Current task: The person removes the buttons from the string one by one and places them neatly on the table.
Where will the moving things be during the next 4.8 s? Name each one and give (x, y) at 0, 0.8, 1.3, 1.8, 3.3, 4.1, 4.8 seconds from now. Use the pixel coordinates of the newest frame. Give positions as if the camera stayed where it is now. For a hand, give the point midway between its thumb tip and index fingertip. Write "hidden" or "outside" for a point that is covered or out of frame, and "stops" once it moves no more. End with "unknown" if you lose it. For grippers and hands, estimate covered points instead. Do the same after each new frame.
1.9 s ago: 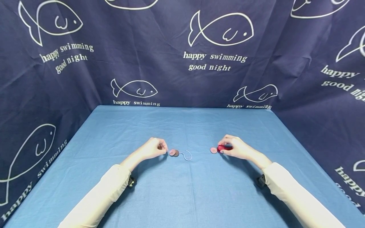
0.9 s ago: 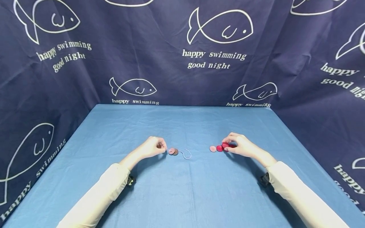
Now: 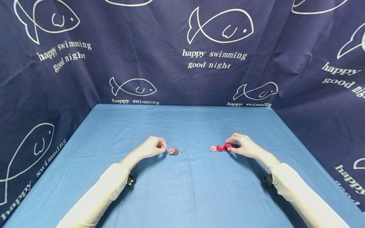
red button: hidden hidden hidden (237, 145) (245, 146) stops
right hand: (232, 146) (235, 146) (237, 146) (240, 145) (248, 147) stops

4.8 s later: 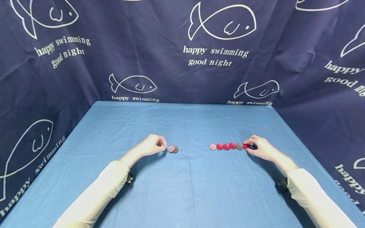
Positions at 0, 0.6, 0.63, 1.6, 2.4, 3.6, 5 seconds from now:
right hand: (250, 148) (249, 147) (249, 147) (236, 143) (220, 141) (195, 142) (178, 150)

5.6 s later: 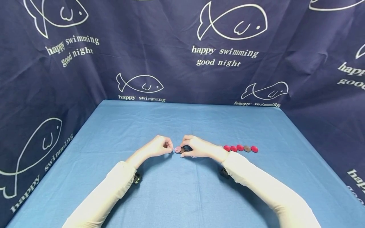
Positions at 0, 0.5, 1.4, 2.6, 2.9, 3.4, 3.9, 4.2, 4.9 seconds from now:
brown button: (182, 151) (181, 150) (182, 150) (185, 149) (185, 149) (187, 149) (190, 148) (191, 148) (193, 148)
thin lilac string: (174, 151) (173, 151) (174, 151) (174, 150) (182, 149) (183, 149) (185, 148) stops
right hand: (184, 153) (183, 153) (184, 152) (188, 151) (188, 150) (191, 150) (193, 150) (195, 150) (197, 150)

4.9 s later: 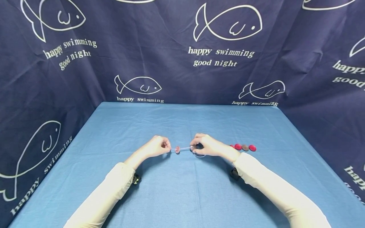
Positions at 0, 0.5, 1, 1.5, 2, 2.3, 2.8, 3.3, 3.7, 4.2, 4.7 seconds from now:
brown button: (192, 148) (194, 148) (196, 148) (198, 148) (200, 148) (201, 148) (202, 148) (205, 148) stops
right hand: (195, 150) (197, 150) (199, 150) (201, 150) (204, 150) (205, 150) (206, 150) (208, 149) (209, 149) stops

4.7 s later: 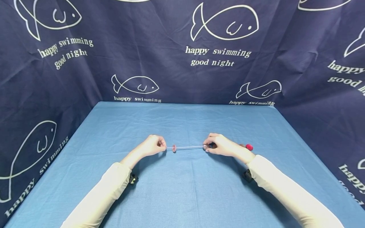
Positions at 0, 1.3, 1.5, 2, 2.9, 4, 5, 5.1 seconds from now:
thin lilac string: (186, 148) (187, 147) (187, 147) (187, 147) (179, 147) stops

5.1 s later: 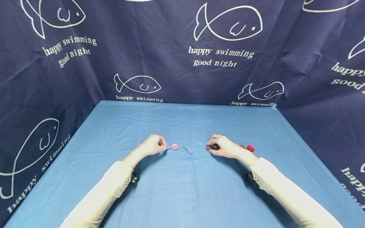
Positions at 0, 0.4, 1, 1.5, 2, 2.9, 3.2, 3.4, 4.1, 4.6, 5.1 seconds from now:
thin lilac string: (183, 146) (183, 147) (183, 147) (183, 147) (183, 147) (170, 148) stops
right hand: (212, 149) (212, 149) (212, 148) (208, 145) (197, 144) (183, 145) (180, 146) (178, 146) (174, 148) stops

